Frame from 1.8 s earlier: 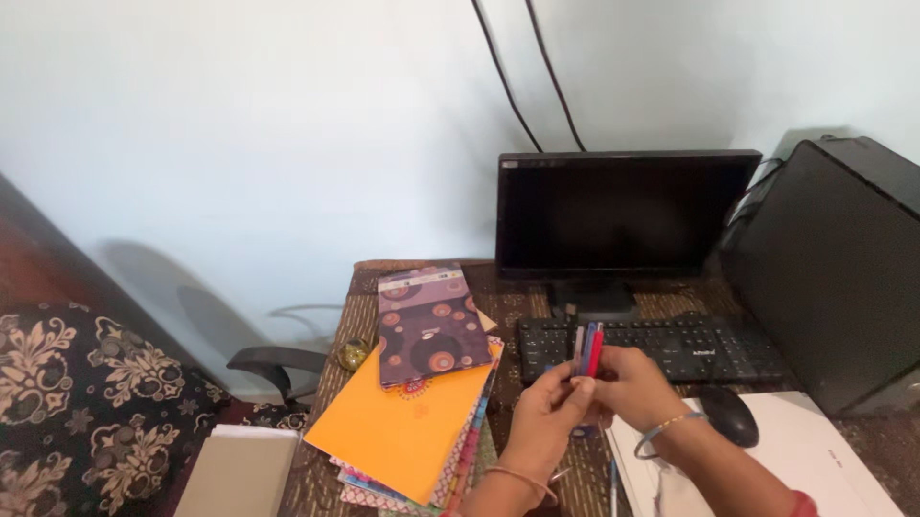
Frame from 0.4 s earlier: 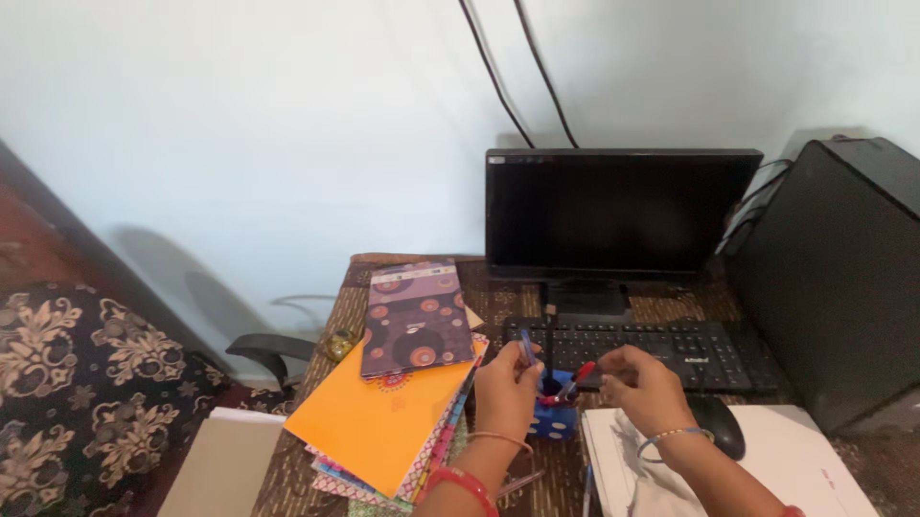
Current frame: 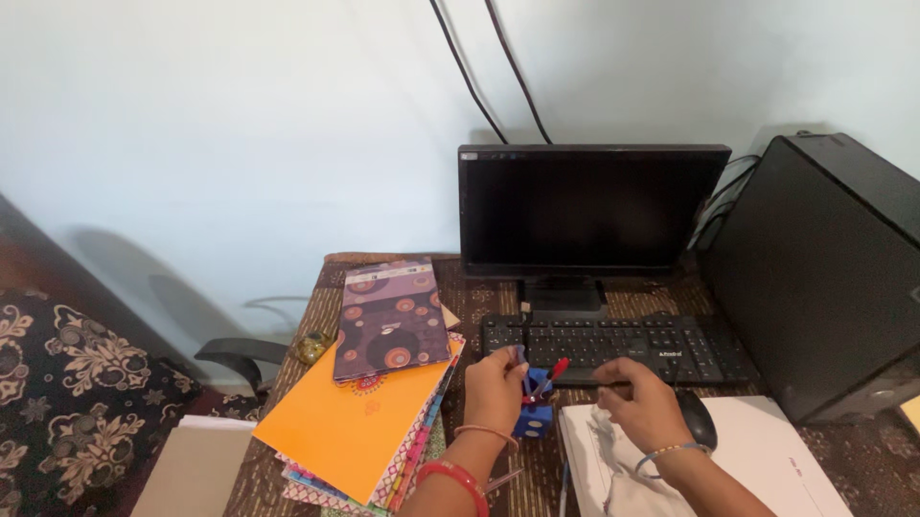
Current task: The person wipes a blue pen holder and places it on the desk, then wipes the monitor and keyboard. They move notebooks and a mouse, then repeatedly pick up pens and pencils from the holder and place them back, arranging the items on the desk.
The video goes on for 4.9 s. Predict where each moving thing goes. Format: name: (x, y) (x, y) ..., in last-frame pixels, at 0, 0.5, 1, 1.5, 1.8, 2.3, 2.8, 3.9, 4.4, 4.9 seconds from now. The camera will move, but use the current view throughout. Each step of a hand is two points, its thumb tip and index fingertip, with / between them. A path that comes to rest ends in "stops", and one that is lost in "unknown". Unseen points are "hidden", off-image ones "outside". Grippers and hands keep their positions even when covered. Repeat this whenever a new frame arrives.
gray and blue pen bunch: (520, 359) (525, 350) (523, 378) (505, 364) stops
dark blue pen: hidden hidden hidden hidden hidden (457, 360) (455, 368) (521, 341) (522, 353) (522, 353)
left hand: (523, 365)/(518, 352) (526, 359)/(525, 337) (516, 356)/(520, 348) (508, 352)/(506, 345) (475, 365)/(471, 368) (464, 404)/(458, 395) (466, 396)/(461, 394) (528, 353)/(519, 345) (481, 375)/(472, 373) (477, 469)/(464, 460)
right hand: (603, 394)/(599, 377) (599, 404)/(597, 388) (602, 407)/(601, 395) (593, 421)/(596, 406) (585, 443)/(581, 414) (589, 450)/(578, 402) (588, 454)/(579, 403) (584, 455)/(580, 410) (586, 450)/(579, 405) (588, 449)/(578, 397)

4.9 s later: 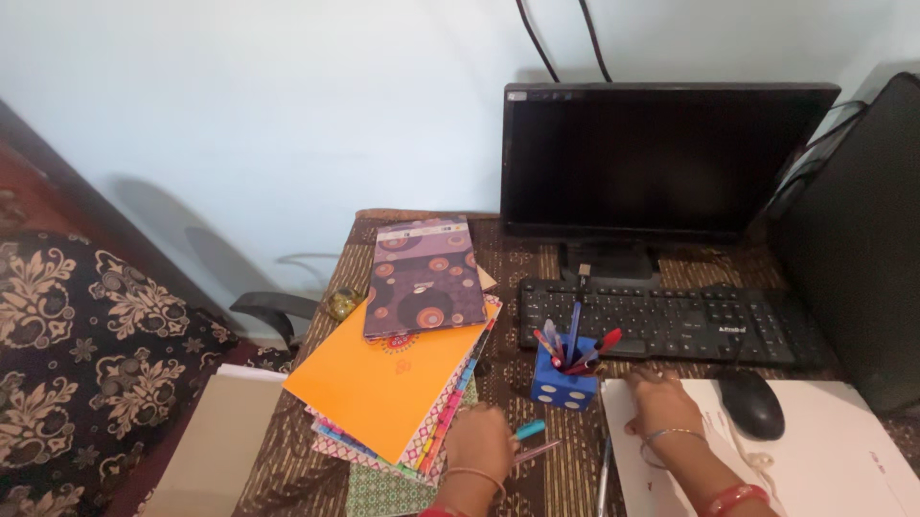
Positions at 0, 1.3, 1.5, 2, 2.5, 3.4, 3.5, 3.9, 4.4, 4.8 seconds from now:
pencil with teal cap: (520, 434) (607, 393) (588, 375) (444, 386) (436, 390) (438, 390) (440, 389) (443, 392) (441, 385) (449, 391)
translucent pink pen: (533, 452) (621, 382) (560, 381) (447, 378) (443, 384) (443, 384) (445, 384) (445, 385) (458, 375) (558, 290)
clear pen with blue cap: (604, 475) (604, 475) (604, 501) (576, 499) (661, 324) (567, 346) (565, 356) hidden hidden hidden
left hand: (512, 445)/(498, 435) (610, 404)/(599, 388) (598, 373)/(584, 357) (454, 366)/(452, 367) (444, 372)/(447, 374) stops
right hand: (633, 433)/(624, 377) (625, 475)/(599, 455) (608, 466)/(596, 453) (599, 474)/(581, 460) (634, 342)/(630, 332) (571, 340)/(577, 329) (561, 352)/(573, 345) (501, 379)/(498, 370) (470, 387)/(472, 363) (590, 277)/(587, 268)

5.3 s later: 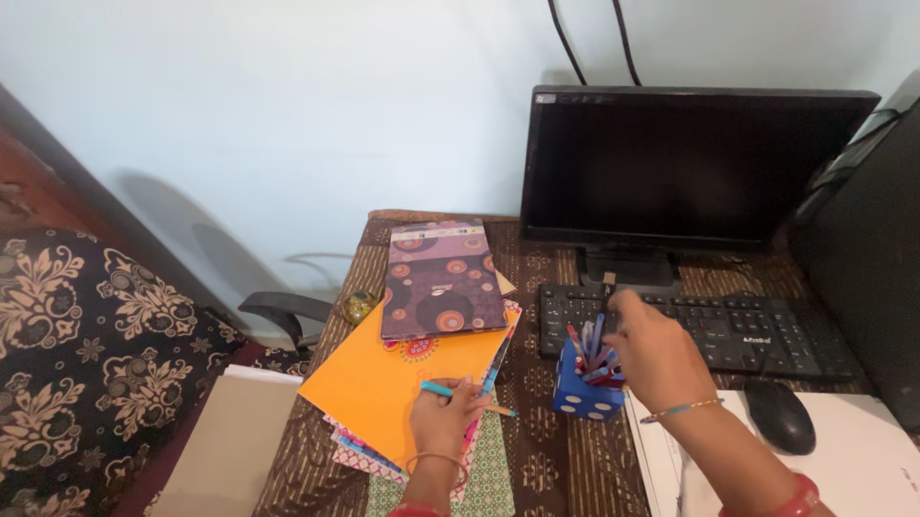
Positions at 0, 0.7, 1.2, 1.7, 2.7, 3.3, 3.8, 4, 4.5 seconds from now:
blue dotted pen holder: (588, 388) (588, 388) (579, 385) (586, 391) (581, 382) (583, 382) (547, 353) (551, 371) (554, 390)
pencil with teal cap: (467, 399) (469, 398) (491, 331) (550, 299) (525, 282) stops
left hand: (466, 379)/(464, 385) (471, 387)/(466, 387) (505, 342)/(506, 337) (586, 350)/(582, 334) (545, 369)/(578, 330) (578, 417)/(561, 339) (550, 384)/(523, 320) (551, 406)/(529, 340) (548, 427)/(527, 356)
right hand: (611, 337)/(619, 312) (676, 326)/(677, 313) (590, 418)/(612, 350) (588, 419)/(615, 355) (584, 417)/(613, 357) (605, 424)/(619, 370) (634, 479)/(683, 427) (637, 469)/(671, 420) (655, 450)/(653, 393)

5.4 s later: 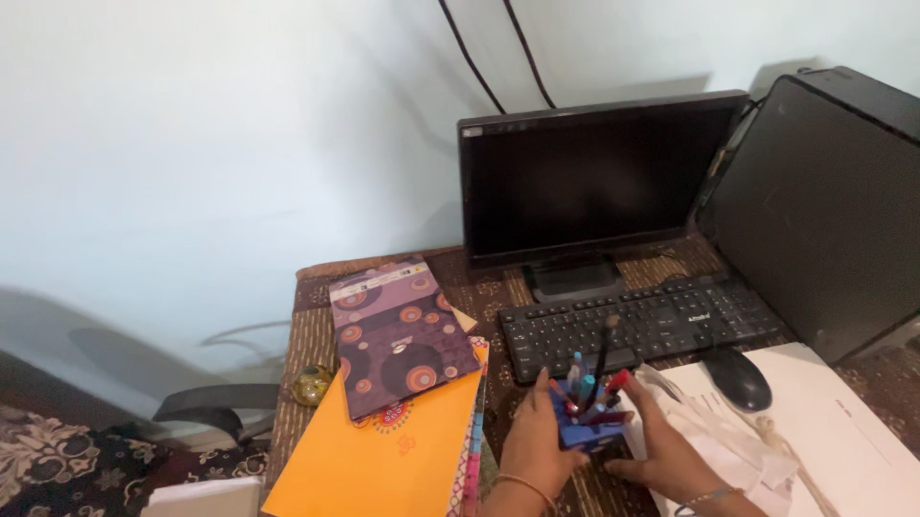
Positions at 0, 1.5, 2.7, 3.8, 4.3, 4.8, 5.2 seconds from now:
blue dotted pen holder: (588, 419) (589, 418) (589, 424) (595, 426) (600, 427) (609, 428) (619, 437)
small black clip: hidden (503, 426) (594, 373) hidden hidden hidden (572, 359)
left hand: (586, 458)/(542, 374) (391, 440)/(341, 416) (564, 416)/(563, 387) (574, 426)/(566, 402) (575, 426)/(573, 400) (573, 417)/(569, 386) (578, 363)/(558, 359)
right hand: (612, 468)/(625, 375) (526, 425)/(515, 415) (603, 376)/(595, 362) (602, 388)/(590, 387) (599, 379)/(594, 386) (599, 377)/(588, 379) (594, 373)/(581, 354)

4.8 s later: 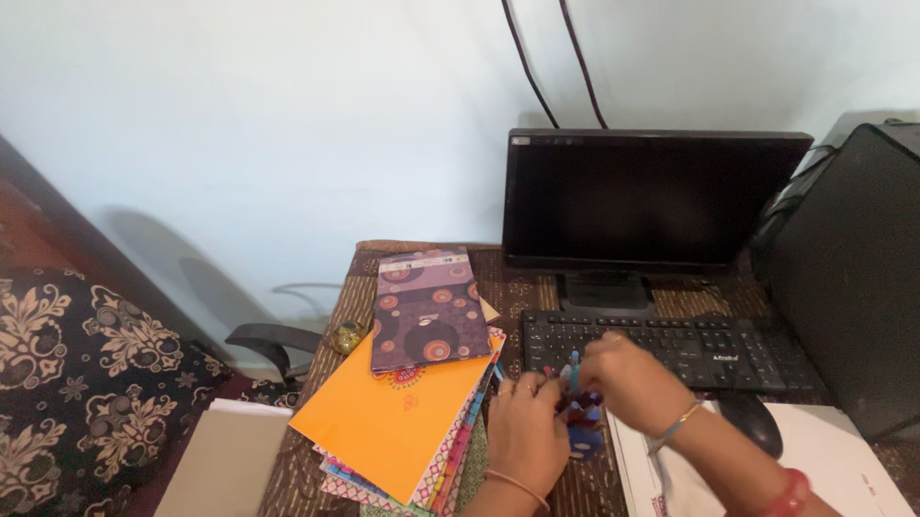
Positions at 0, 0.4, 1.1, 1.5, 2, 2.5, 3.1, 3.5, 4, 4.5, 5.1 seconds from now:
small black clip: hidden (564, 362) (586, 389) (580, 380) (573, 368) (565, 355) (555, 353) (562, 367) (576, 378) (573, 385) hidden
left hand: (558, 417)/(560, 388) (564, 363)/(548, 357) (566, 391)/(576, 386) (574, 394)/(587, 384) (587, 397)/(604, 384) (568, 371)/(570, 338) (551, 369)/(553, 334) (565, 372)/(567, 342) (575, 388)/(573, 364) (576, 393)/(577, 378) (575, 391)/(576, 381)
right hand: (592, 387)/(581, 386) (585, 380)/(578, 361) (599, 394)/(588, 375) (634, 384)/(634, 370) (561, 484)/(555, 457) (562, 499)/(555, 464) (601, 374)/(600, 364) (589, 378)/(589, 367) (579, 390)/(577, 372) (574, 395)/(568, 379) (574, 395)/(573, 386)

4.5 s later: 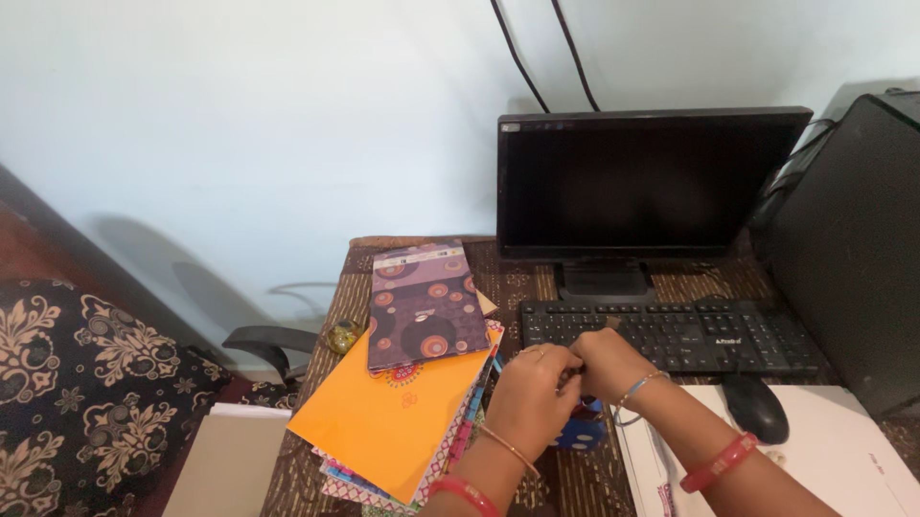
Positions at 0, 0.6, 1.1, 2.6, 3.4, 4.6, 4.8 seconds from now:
light blue and silver pen bunch: (497, 365) (497, 365) (497, 365) (478, 364) (468, 362) (432, 376) (426, 372)
left hand: (574, 382)/(575, 367) (574, 380)/(574, 370) (517, 369)/(505, 344) (404, 377)/(369, 350) (407, 381)/(374, 358) (464, 385)/(462, 375) (445, 384)/(438, 379)
right hand: (573, 383)/(567, 367) (574, 383)/(573, 374) (542, 372)/(535, 366) (529, 395)/(538, 364) (527, 416)/(526, 383) (479, 416)/(498, 394) (506, 376)/(523, 365)

